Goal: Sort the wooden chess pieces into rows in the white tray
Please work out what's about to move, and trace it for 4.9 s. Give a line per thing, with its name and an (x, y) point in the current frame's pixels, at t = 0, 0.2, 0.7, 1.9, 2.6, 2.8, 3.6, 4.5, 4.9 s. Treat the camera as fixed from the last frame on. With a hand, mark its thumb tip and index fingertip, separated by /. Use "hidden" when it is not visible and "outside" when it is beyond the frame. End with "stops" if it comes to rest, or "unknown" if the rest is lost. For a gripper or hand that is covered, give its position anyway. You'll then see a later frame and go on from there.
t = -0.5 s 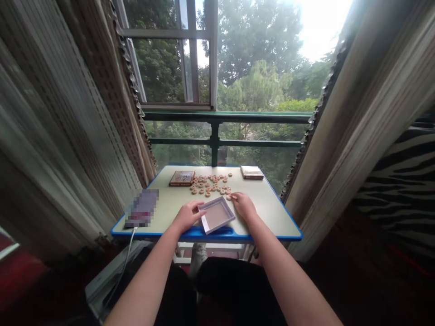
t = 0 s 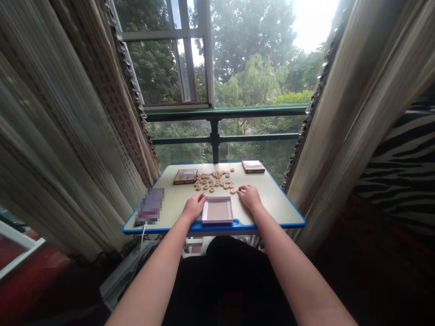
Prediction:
left hand: (206, 197)/(206, 194) (207, 197)/(208, 196) (204, 195)/(206, 195) (211, 176)/(212, 171) (211, 174)/(214, 175) (212, 175)/(214, 176) (200, 181)/(208, 177) (210, 174)/(210, 177) (214, 181)/(211, 183)
right hand: (239, 191)/(238, 190) (237, 192)/(236, 192) (238, 191)/(236, 187) (215, 171)/(216, 165) (228, 170)/(229, 172) (225, 173)/(223, 174) (217, 179)/(215, 179) (218, 176)/(213, 177) (225, 183)/(222, 183)

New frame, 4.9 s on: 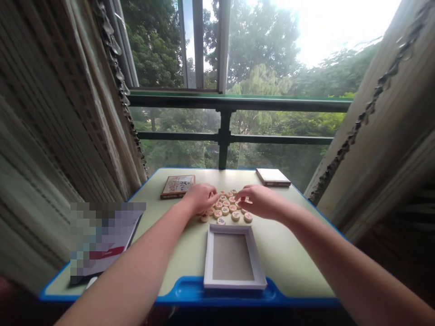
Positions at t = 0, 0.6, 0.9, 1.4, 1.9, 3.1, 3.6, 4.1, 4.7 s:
white cardboard tray: (232, 256) (255, 255) (256, 265) stops
left hand: (219, 196)/(214, 198) (222, 204)/(223, 204) (223, 206)/(224, 206) (220, 198)/(221, 199) (230, 222)/(228, 223) (207, 200)/(218, 196) (203, 197)/(214, 195) (198, 199)/(210, 197) (201, 198)/(211, 199)
right hand: (238, 202)/(233, 201) (252, 224)/(243, 224) (250, 196)/(243, 194) (244, 195)/(241, 197) (243, 198)/(239, 198) (255, 200)/(249, 199) (250, 204)/(249, 202) (251, 205)/(250, 203) (241, 244)/(237, 236)

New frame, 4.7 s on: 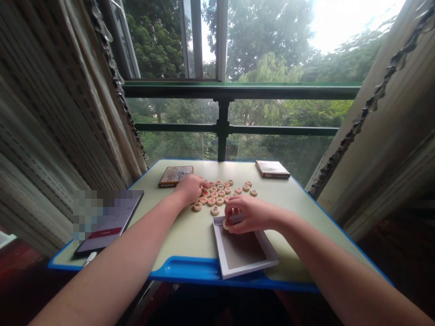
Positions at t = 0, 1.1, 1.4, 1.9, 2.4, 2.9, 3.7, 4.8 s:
white cardboard tray: (243, 246) (243, 246) (243, 246) (243, 246) (243, 246) (243, 246) (243, 246) (234, 247)
round wooden chess piece with red character: hidden hidden hidden hidden (232, 189) (214, 228) (210, 226) (214, 226)
left hand: (198, 188)/(208, 189) (203, 189)/(208, 191) (205, 192)/(207, 195) (210, 188)/(208, 190) (210, 188)/(209, 189) (209, 186)/(207, 189) (210, 188)/(208, 190) (205, 218)/(203, 220)
right hand: (232, 230)/(228, 222) (233, 187)/(232, 183) (229, 190)/(230, 190) (232, 191)/(231, 190) (231, 190)/(233, 189) (214, 234)/(214, 226) (212, 227)/(208, 228) (247, 187)/(245, 186)

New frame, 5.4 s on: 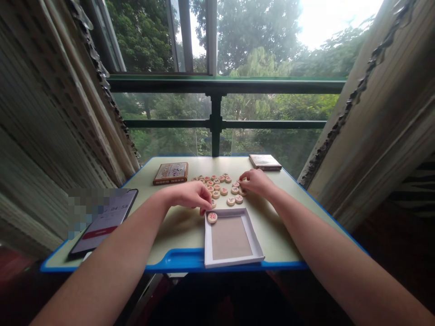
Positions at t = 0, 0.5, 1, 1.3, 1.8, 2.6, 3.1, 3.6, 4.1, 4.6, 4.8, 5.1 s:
round wooden chess piece with red character: hidden hidden hidden hidden hidden hidden hidden (203, 179) (210, 178) (216, 184) (220, 218) (216, 232)
left hand: (212, 210)/(208, 212) (214, 201)/(205, 201) (212, 201)/(202, 201) (215, 197)/(205, 197) (216, 190)/(205, 192) (210, 188)/(209, 188) (208, 188)/(216, 184) (203, 184)/(204, 182) (211, 183)/(213, 175) (217, 182)/(218, 171) (215, 181)/(214, 180) (215, 193)/(210, 197)
right hand: (240, 181)/(241, 180) (231, 183)/(234, 181) (223, 205)/(225, 197) (220, 205)/(220, 198) (223, 204)/(223, 201) (227, 187)/(227, 187) (244, 180)/(237, 177) (243, 178)/(236, 178) (228, 183)/(223, 180) (219, 193)/(217, 189) (222, 221)/(221, 216) (224, 237)/(222, 233)

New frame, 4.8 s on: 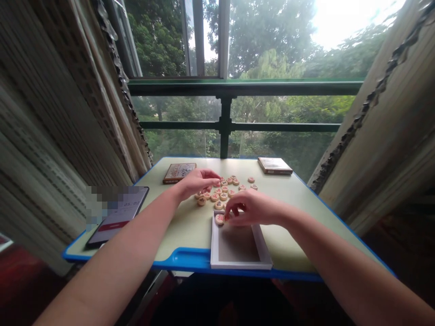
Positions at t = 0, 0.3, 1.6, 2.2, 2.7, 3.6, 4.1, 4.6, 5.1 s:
round wooden chess piece with red character: (226, 220) (223, 233) (219, 234) stops
round wooden chess piece with red character: (227, 206) (227, 206) (227, 206) (227, 206) (227, 206) (228, 202) (224, 206) (218, 215) (218, 218)
left hand: (222, 183)/(221, 182) (222, 194)/(217, 198) (215, 216)/(214, 216) (216, 213)/(216, 214) (218, 212)/(213, 212) (218, 213)/(217, 213) (220, 212)/(216, 212) (217, 212)/(215, 212) (217, 185)/(218, 184)
right hand: (229, 222)/(228, 218) (230, 239)/(228, 235) (226, 236)/(220, 233) (225, 219)/(235, 222) (240, 188)/(238, 186) (229, 203)/(229, 199) (226, 211)/(224, 206) (220, 219)/(216, 214) (233, 192)/(230, 189)

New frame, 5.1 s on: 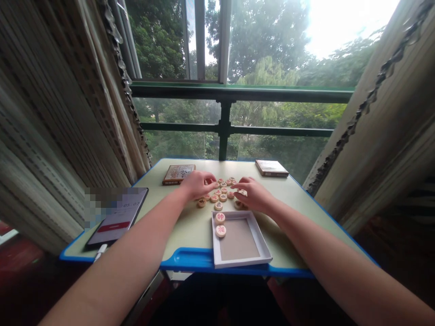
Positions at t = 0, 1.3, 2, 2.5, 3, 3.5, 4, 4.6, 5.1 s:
left hand: (218, 186)/(218, 186) (213, 200)/(213, 195) (206, 188)/(208, 184) (193, 184)/(179, 179) (194, 182)/(190, 177) (192, 190)/(195, 183) (192, 189)/(200, 180) (193, 192)/(200, 184) (206, 193)/(203, 189)
right hand: (233, 193)/(230, 191) (244, 186)/(240, 186) (240, 190)/(235, 192) (237, 188)/(234, 188) (236, 187)/(233, 189) (237, 187)/(234, 188) (236, 187)/(233, 189) (244, 188)/(240, 186) (234, 185)/(227, 185)

